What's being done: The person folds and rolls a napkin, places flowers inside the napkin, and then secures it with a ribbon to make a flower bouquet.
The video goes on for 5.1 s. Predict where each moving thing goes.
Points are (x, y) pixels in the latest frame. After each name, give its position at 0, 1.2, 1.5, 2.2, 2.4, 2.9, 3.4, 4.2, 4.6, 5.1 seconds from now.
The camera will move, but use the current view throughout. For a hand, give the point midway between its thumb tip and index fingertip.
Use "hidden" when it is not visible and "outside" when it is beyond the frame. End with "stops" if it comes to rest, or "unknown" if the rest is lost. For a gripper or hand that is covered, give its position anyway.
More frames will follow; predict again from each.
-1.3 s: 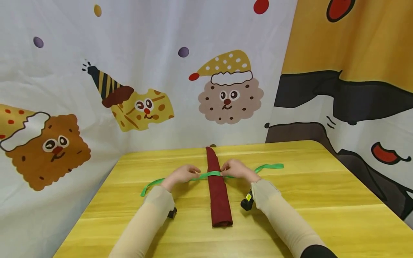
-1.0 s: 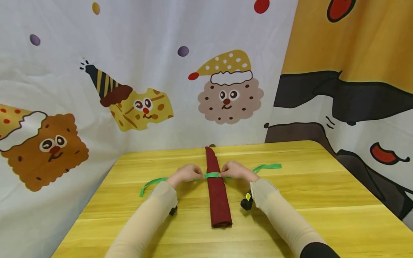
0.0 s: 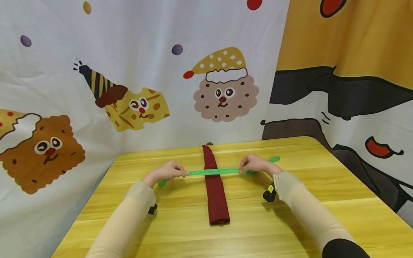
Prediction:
green ribbon: (212, 171) (212, 173) (212, 170) (211, 167) (211, 167) (210, 162) (209, 157) (211, 149) stops
left hand: (186, 177) (165, 176) (162, 176) (152, 174) (150, 174) (153, 166) (159, 162) (164, 157) (166, 157) (168, 152)
right hand: (242, 172) (268, 171) (269, 167) (275, 161) (275, 160) (268, 156) (265, 156) (262, 149) (257, 148) (256, 147)

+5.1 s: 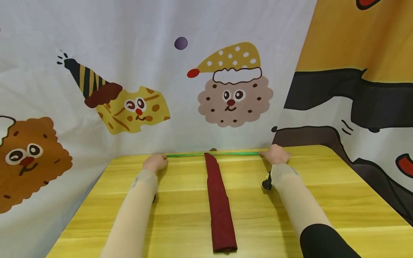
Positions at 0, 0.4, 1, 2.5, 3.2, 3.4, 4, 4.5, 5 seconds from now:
green ribbon: (214, 153) (214, 153) (215, 155) (218, 163) (220, 167) (220, 168) (221, 170) (221, 172) (222, 174)
left hand: (167, 159) (166, 156) (164, 159) (154, 173) (153, 177) (153, 179) (149, 181) (148, 184) (148, 185)
right hand: (265, 155) (263, 153) (265, 155) (269, 159) (272, 163) (272, 164) (274, 164) (276, 165) (277, 169)

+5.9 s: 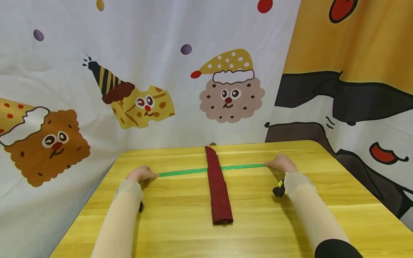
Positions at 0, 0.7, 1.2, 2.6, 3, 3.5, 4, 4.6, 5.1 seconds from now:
left hand: (155, 176) (153, 181) (153, 182) (152, 181) (149, 183) (149, 174) (160, 161) (185, 157) (197, 166)
right hand: (272, 166) (276, 170) (276, 171) (282, 167) (290, 165) (285, 158) (275, 146) (248, 147) (238, 161)

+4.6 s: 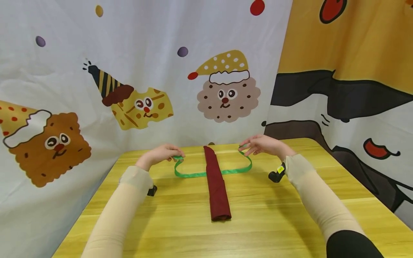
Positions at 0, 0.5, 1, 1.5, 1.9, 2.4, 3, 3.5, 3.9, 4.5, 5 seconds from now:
green ribbon: (223, 173) (223, 172) (223, 172) (222, 171) (222, 170) (222, 170) (213, 166) (213, 165) (213, 163) (212, 159) (213, 163)
left hand: (183, 156) (195, 165) (203, 162) (205, 160) (203, 155) (207, 159) (212, 163) (212, 162) (211, 160) (203, 154) (197, 160)
right hand: (245, 145) (235, 159) (228, 159) (222, 163) (220, 161) (220, 162) (213, 160) (212, 157) (214, 158) (224, 154) (228, 159)

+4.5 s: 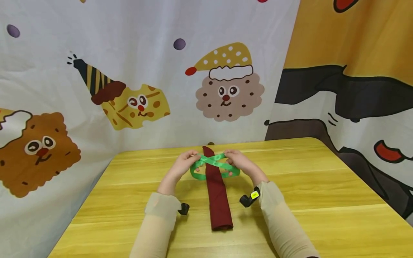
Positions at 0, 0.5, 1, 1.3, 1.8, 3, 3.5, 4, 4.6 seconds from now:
green ribbon: (212, 163) (213, 166) (213, 169) (212, 168) (212, 167) (211, 172) stops
left hand: (202, 158) (196, 163) (195, 168) (194, 167) (193, 167) (172, 169) (161, 173) (154, 173) (153, 176)
right hand: (224, 157) (229, 162) (230, 163) (230, 163) (229, 162) (239, 166) (247, 167) (255, 168) (267, 170)

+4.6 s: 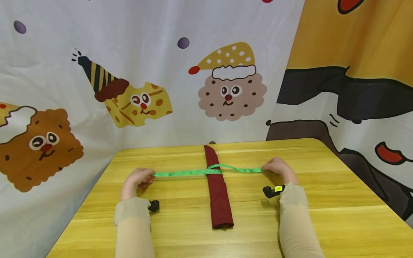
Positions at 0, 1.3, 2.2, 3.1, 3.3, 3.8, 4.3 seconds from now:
left hand: (155, 174) (167, 162) (206, 173) (208, 170) stops
right hand: (268, 169) (269, 160) (224, 167) (221, 167) (220, 168) (225, 162) (226, 167)

